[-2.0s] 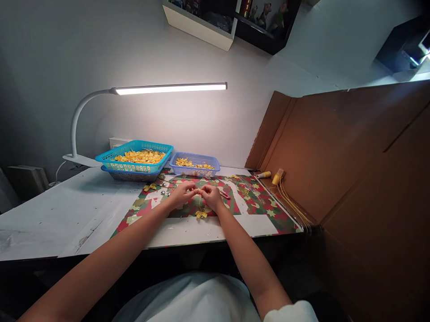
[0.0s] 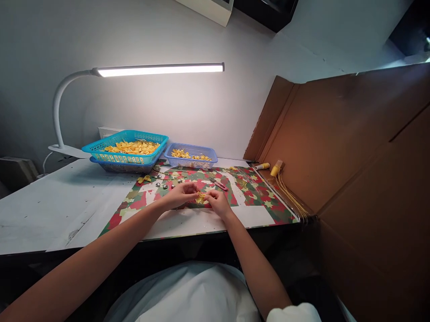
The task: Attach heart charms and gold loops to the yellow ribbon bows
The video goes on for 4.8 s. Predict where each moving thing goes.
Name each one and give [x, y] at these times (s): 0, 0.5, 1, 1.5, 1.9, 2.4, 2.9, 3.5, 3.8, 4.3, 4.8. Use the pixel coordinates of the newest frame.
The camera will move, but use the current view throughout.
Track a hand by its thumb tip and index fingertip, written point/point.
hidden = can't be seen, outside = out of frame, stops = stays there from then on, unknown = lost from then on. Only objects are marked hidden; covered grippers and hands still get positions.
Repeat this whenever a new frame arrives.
yellow ribbon bow with gold loop and thread: [201, 198] [200, 198] [201, 198] [201, 197] [201, 198] [203, 198] [202, 199] [197, 193] [197, 190] [200, 196] [206, 202]
left hand: [203, 196]/[198, 194] [205, 200]/[198, 196] [204, 201]/[195, 200] [204, 198]/[195, 202] [203, 198]/[195, 202] [203, 198]/[196, 202] [200, 199]/[193, 202] [198, 190]/[191, 196] [198, 187]/[192, 192] [201, 194]/[197, 198] [206, 203]/[199, 208]
right hand: [204, 197]/[203, 201] [202, 197]/[206, 201] [205, 198]/[207, 201] [205, 198]/[208, 201] [204, 198]/[208, 202] [204, 192]/[201, 198] [202, 196]/[202, 199] [221, 187]/[220, 193] [234, 186]/[231, 190] [241, 204]/[238, 207] [219, 211]/[218, 216]

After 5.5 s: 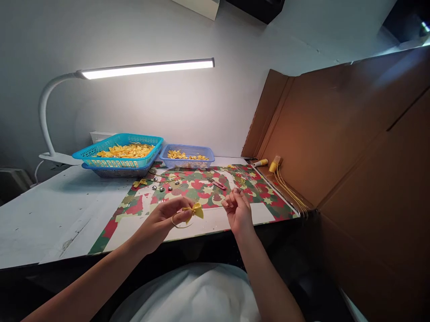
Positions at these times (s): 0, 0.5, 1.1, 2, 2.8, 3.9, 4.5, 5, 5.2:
yellow ribbon bow with gold loop and thread: [196, 210] [194, 205] [196, 213] [195, 218] [195, 232] [197, 238] [195, 242] [198, 238] [198, 238]
left hand: [192, 211]/[187, 220] [193, 207]/[189, 214] [194, 214]/[188, 223] [193, 217]/[189, 226] [189, 232]/[188, 245] [194, 237]/[188, 257] [191, 238]/[187, 252] [193, 237]/[192, 249] [194, 238]/[190, 253]
right hand: [233, 188]/[235, 193] [240, 204]/[239, 206] [228, 213]/[228, 218] [207, 228]/[208, 235] [210, 237]/[213, 245] [206, 237]/[205, 243] [208, 241]/[208, 246] [225, 233]/[220, 244] [242, 215]/[236, 230]

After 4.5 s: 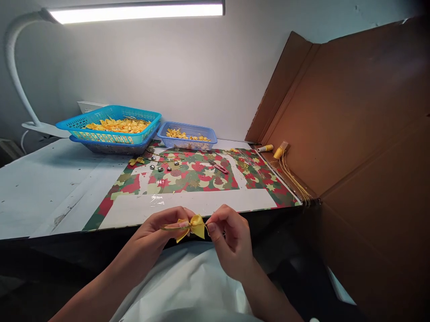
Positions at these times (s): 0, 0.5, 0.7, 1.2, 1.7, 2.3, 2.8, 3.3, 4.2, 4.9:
yellow ribbon bow with gold loop and thread: [196, 226] [198, 222] [198, 222] [196, 221] [194, 227] [193, 230] [193, 232] [193, 230] [184, 211] [195, 228]
left hand: [191, 223]/[186, 237] [193, 221]/[191, 233] [194, 223]/[189, 237] [193, 217]/[189, 228] [193, 225]/[194, 239] [194, 225]/[193, 237] [196, 227]/[199, 239] [196, 225]/[196, 237] [179, 210]/[173, 219] [193, 223]/[184, 236]
right hand: [209, 226]/[210, 231] [229, 219]/[222, 231] [249, 202]/[241, 217] [257, 173]/[251, 186] [200, 230]/[199, 229] [201, 234]/[198, 240] [199, 233]/[199, 237] [199, 230]/[198, 229] [235, 226]/[231, 224] [227, 206]/[223, 202]

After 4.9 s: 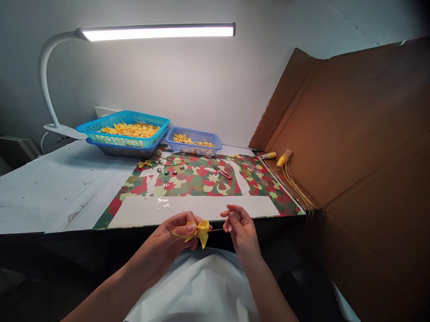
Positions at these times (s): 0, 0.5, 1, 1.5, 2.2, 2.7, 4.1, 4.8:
yellow ribbon bow with gold loop and thread: [200, 231] [198, 218] [197, 221] [199, 225] stops
left hand: [199, 226]/[190, 238] [197, 215]/[192, 223] [191, 221]/[191, 236] [191, 228]/[193, 240] [194, 230]/[195, 243] [196, 221]/[194, 230] [193, 224]/[191, 240] [194, 225]/[192, 237]
right hand: [230, 211]/[227, 208] [231, 216]/[224, 220] [212, 231]/[204, 235] [210, 234]/[203, 239] [208, 232]/[201, 236] [208, 229]/[203, 234] [210, 229]/[204, 235] [212, 231]/[204, 236]

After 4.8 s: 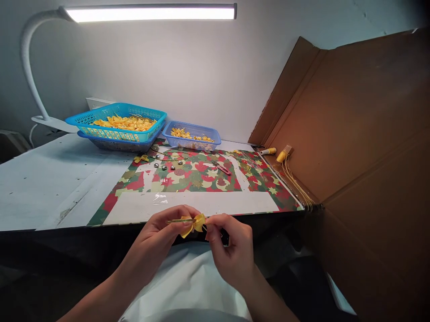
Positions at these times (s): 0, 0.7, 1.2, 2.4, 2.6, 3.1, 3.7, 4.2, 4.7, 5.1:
yellow ribbon bow with gold loop and thread: [196, 224] [197, 215] [196, 197] stops
left hand: [192, 222]/[191, 234] [195, 213]/[194, 221] [194, 195]/[193, 198] [195, 195]/[193, 194] stops
right hand: [212, 228]/[203, 233] [209, 221]/[201, 224] [205, 201]/[200, 204] [202, 198]/[199, 200] [202, 198]/[200, 201] [203, 198]/[200, 201] [204, 197]/[200, 200] [202, 196]/[200, 199] [199, 194]/[200, 198] [197, 192]/[199, 197]

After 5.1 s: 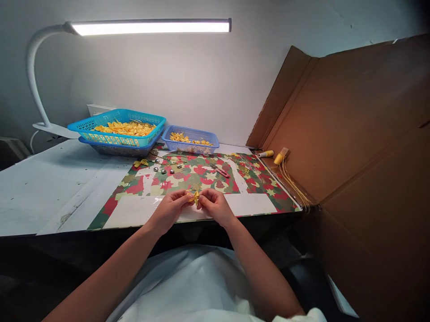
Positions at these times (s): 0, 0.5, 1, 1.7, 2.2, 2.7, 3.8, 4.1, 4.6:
left hand: [197, 196]/[194, 199] [197, 194]/[194, 200] [199, 195]/[196, 200] [199, 195]/[196, 201] [199, 195]/[195, 202] [197, 194]/[195, 202] [196, 197]/[188, 206] stops
right hand: [196, 195]/[198, 200] [199, 194]/[197, 197] [202, 193]/[197, 194] [199, 195]/[196, 197] [215, 185]/[212, 190] [212, 189]/[210, 193] [206, 198]/[203, 202] [224, 190]/[221, 193] [221, 193]/[219, 199]

